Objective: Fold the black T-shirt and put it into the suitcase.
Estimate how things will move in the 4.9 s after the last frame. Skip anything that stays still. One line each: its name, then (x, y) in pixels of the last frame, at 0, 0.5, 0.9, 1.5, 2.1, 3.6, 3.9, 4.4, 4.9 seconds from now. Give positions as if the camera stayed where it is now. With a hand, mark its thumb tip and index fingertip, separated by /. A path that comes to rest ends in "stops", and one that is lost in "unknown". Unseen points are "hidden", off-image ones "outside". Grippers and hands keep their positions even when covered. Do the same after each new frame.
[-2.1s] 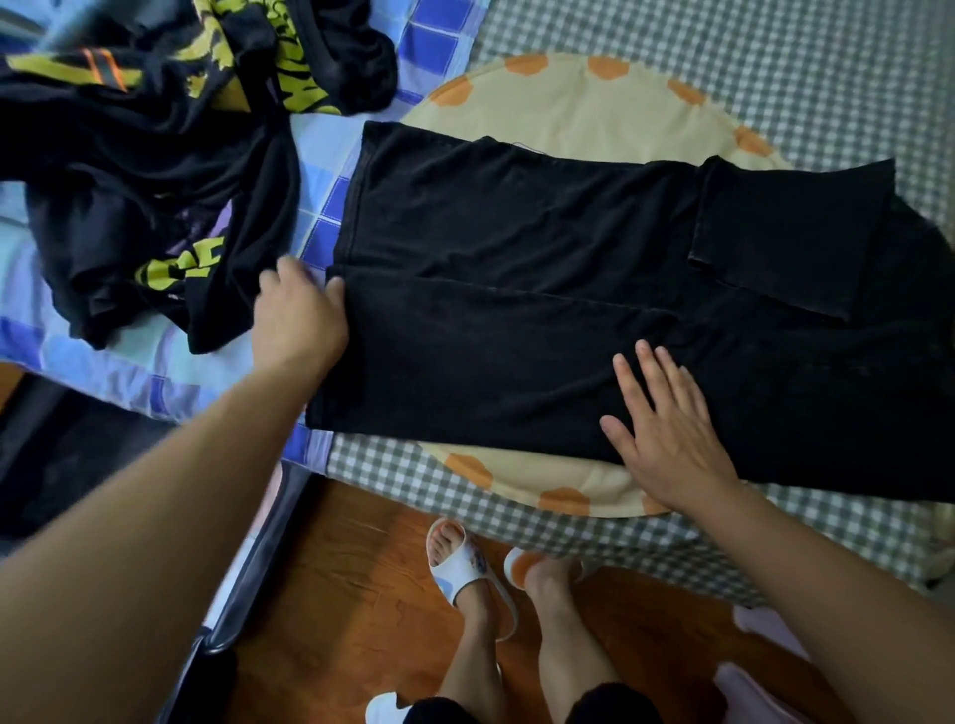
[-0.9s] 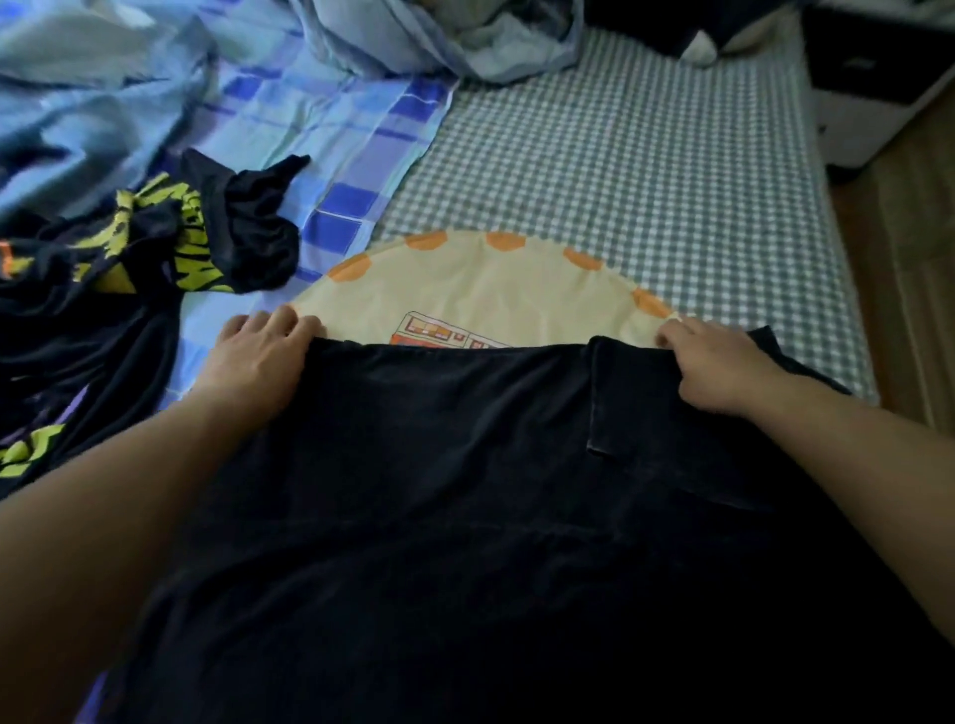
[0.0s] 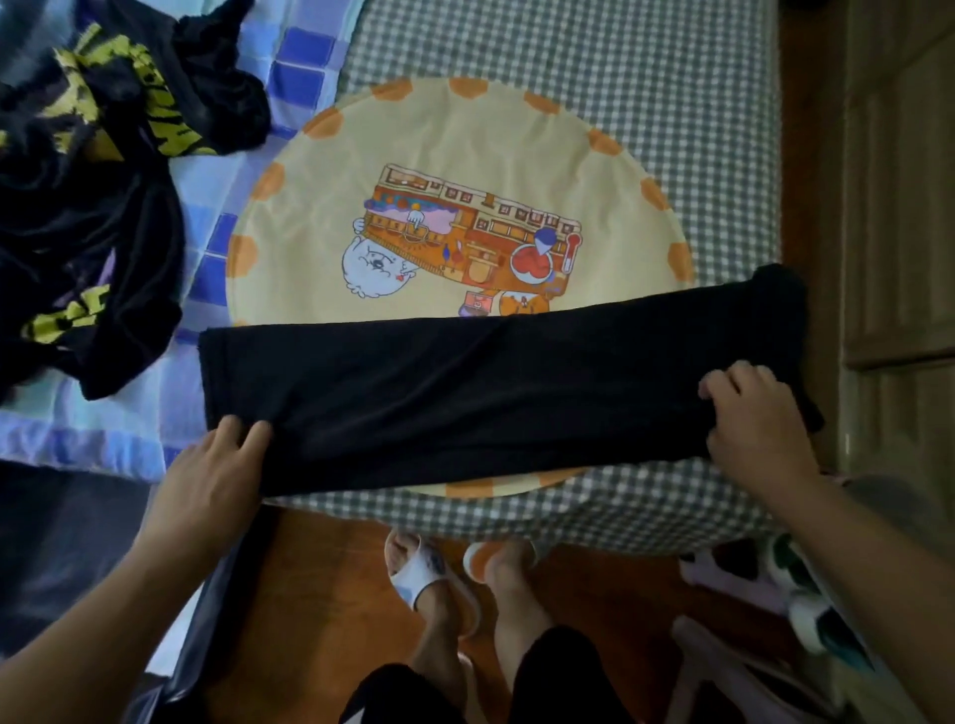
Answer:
plain black T-shirt: (507, 396) (531, 391) (498, 394) (507, 383) (513, 385) (560, 392) (554, 390) (542, 397) (547, 396)
left hand: (231, 506)/(248, 457) (251, 340)/(212, 337) (210, 327)/(202, 345) (239, 454)/(229, 473) (212, 459)/(211, 496) (653, 331)/(648, 288) (728, 391)/(714, 341) (729, 432)/(722, 378) (707, 411)/(679, 351)
right hand: (734, 435)/(713, 406) (578, 344)/(576, 312) (502, 375)/(513, 315) (482, 464)/(481, 396) (570, 465)/(525, 393) (797, 255)/(781, 291) (754, 350)/(756, 347) (788, 332)/(787, 344) (777, 322)/(777, 331)

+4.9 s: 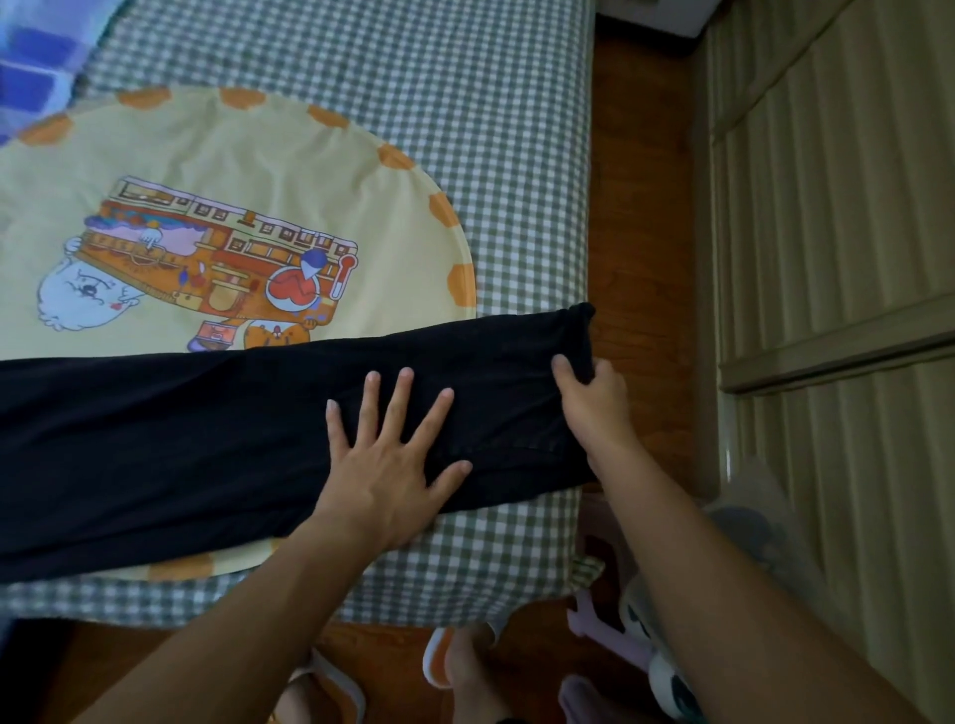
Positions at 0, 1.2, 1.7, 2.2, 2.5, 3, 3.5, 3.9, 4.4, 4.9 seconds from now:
plain black T-shirt: (276, 445) (164, 438) (147, 450) (172, 447) (170, 443) (158, 453) (239, 441) (262, 440) (166, 454) (80, 471)
left hand: (464, 455)/(443, 384) (147, 514)/(155, 497) (236, 511)/(219, 516) (324, 426)/(308, 365) (179, 422)/(174, 365) outside (229, 472)/(178, 395) (206, 406)/(197, 350) outside outside
right hand: (560, 349)/(577, 358) (276, 331)/(299, 287) (279, 338)/(299, 341) (369, 412)/(395, 362) (251, 413)/(267, 352) (242, 425)/(271, 366) (333, 441)/(362, 376) (394, 412)/(445, 351) (222, 419)/(258, 379) (94, 389)/(106, 331)

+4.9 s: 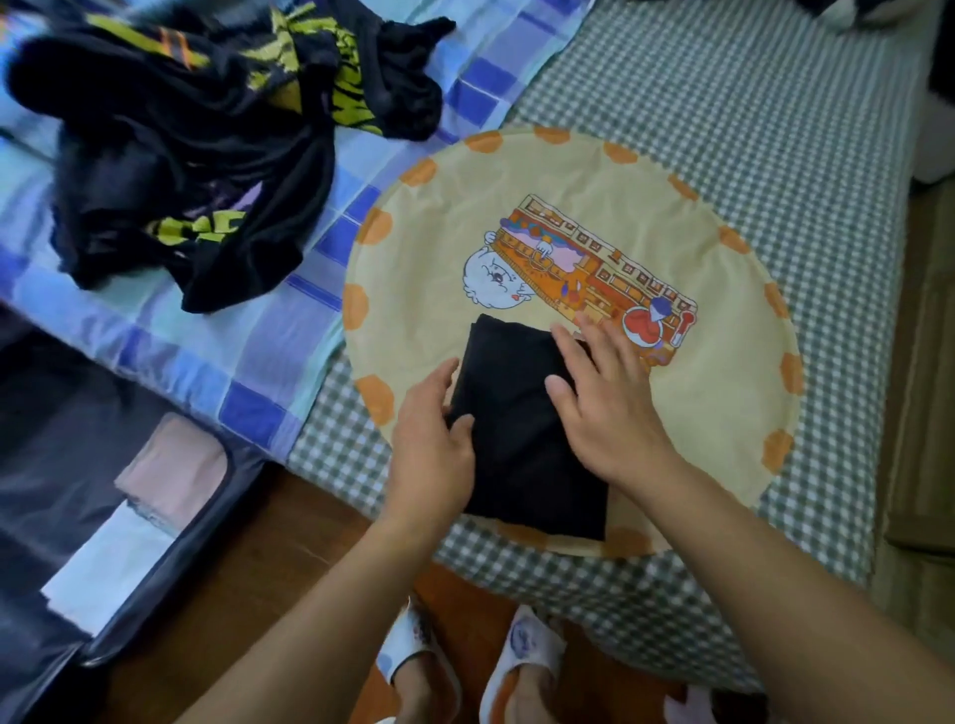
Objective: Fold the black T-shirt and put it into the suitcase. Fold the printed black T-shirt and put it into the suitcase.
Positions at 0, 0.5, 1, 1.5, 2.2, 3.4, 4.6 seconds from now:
plain black T-shirt: (525, 433) (522, 447) (569, 391) (567, 395) (565, 391) (25, 522) (55, 502)
left hand: (468, 407)/(459, 351) (449, 474)/(406, 462) (500, 398)/(498, 428) (490, 413)/(469, 454) (554, 384)/(510, 347) (15, 556)/outside outside
right hand: (556, 373)/(561, 327) (491, 404)/(474, 343) (631, 351)/(637, 342) (642, 375)/(648, 402) (594, 398)/(611, 352) (68, 503)/(42, 476) (150, 319)/(129, 309)

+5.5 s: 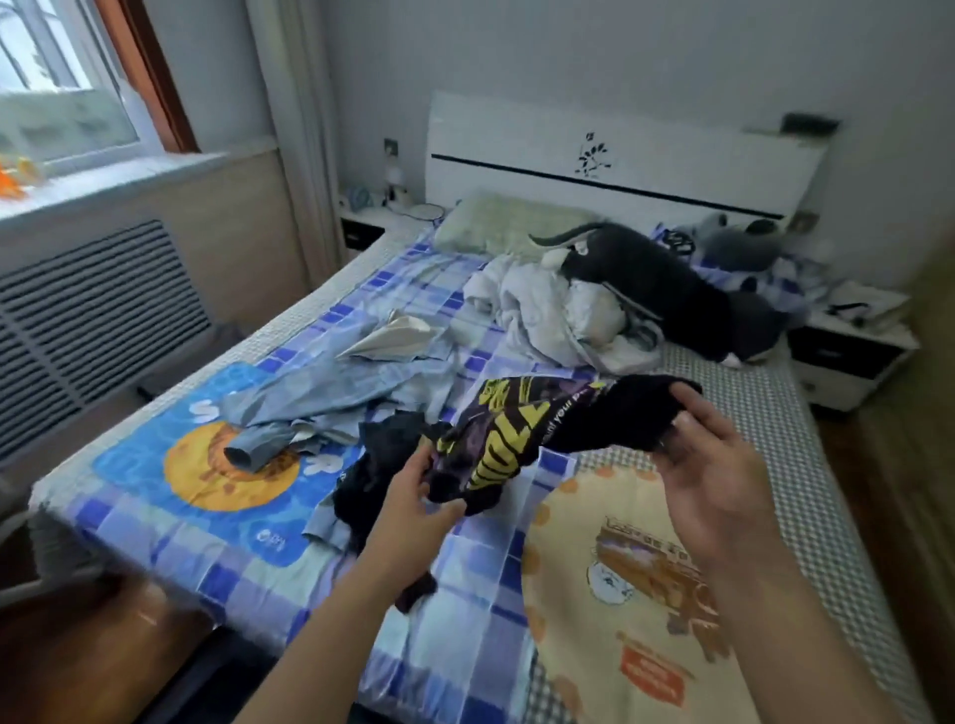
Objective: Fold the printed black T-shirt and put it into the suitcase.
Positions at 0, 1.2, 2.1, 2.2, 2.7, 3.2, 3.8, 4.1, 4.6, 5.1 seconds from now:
black T-shirt with yellow PROHIBIT and smiley print: (515, 433) (697, 469) (701, 659) (715, 674) outside (724, 661) (666, 461) (762, 286) (689, 511) (654, 628)
left hand: (461, 502)/(435, 440) (677, 358)/(674, 309) (632, 701)/(645, 693) outside/(722, 703) (780, 691)/(805, 659) outside (568, 495)/(570, 496) (557, 120)/(543, 119) (484, 531)/(513, 502) (450, 669)/(468, 641)
right hand: (678, 421)/(670, 390) outside outside outside outside/(944, 684) outside outside outside outside outside

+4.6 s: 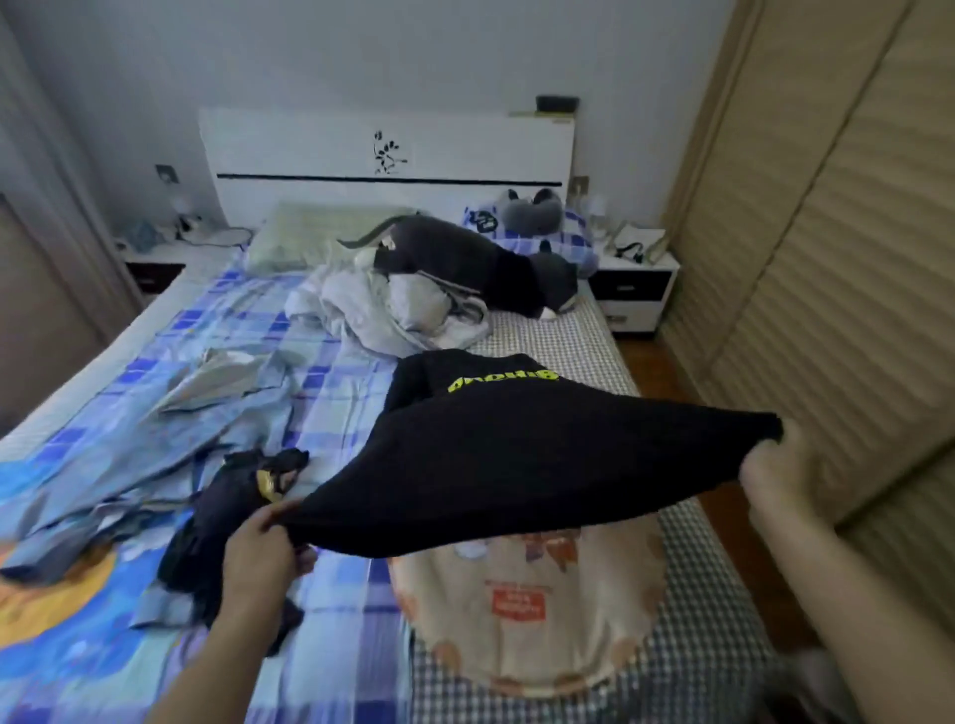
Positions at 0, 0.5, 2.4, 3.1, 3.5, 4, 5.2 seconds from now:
black T-shirt with yellow PROHIBIT and smiley print: (500, 455) (501, 566) (573, 249) (491, 526) (491, 526) (509, 529) (555, 528)
left hand: (276, 547)/(305, 507) (288, 694)/(304, 659) (292, 112)/(319, 94) (319, 626)/(324, 634) outside (573, 705)/outside (693, 588)/(696, 590)
right hand: (765, 441)/(757, 422) (722, 658)/(734, 647) outside (563, 719)/outside outside (687, 527)/(687, 536) (726, 515)/(723, 512)

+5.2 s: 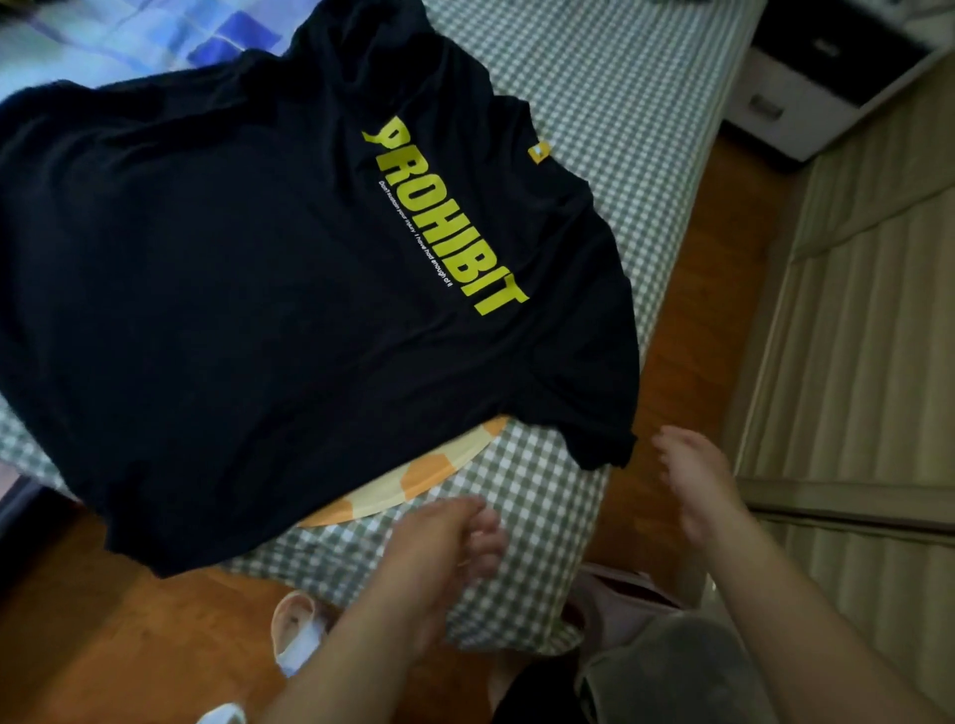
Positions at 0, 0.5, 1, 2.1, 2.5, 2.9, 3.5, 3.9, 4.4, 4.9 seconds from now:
black T-shirt with yellow PROHIBIT and smiley print: (298, 284) (386, 268) (382, 281) (346, 291) (349, 286) (348, 271) (314, 291) (329, 371) (318, 269) (330, 285)
left hand: (484, 506)/(485, 512) (559, 385)/(554, 402) (562, 468)/(562, 502) (491, 407)/(450, 376) (492, 412)/(450, 384) (231, 545)/(212, 577) (94, 606)/(95, 584) outside outside (251, 465)/(286, 474)
right hand: (657, 433)/(659, 425) (665, 349)/(647, 362) (647, 404)/(650, 422) (545, 201)/(549, 191) (535, 182)/(541, 174) (619, 386)/(626, 393) (708, 424)/(679, 416) (773, 519)/(751, 514) (666, 125)/(645, 123) (598, 307)/(593, 323)

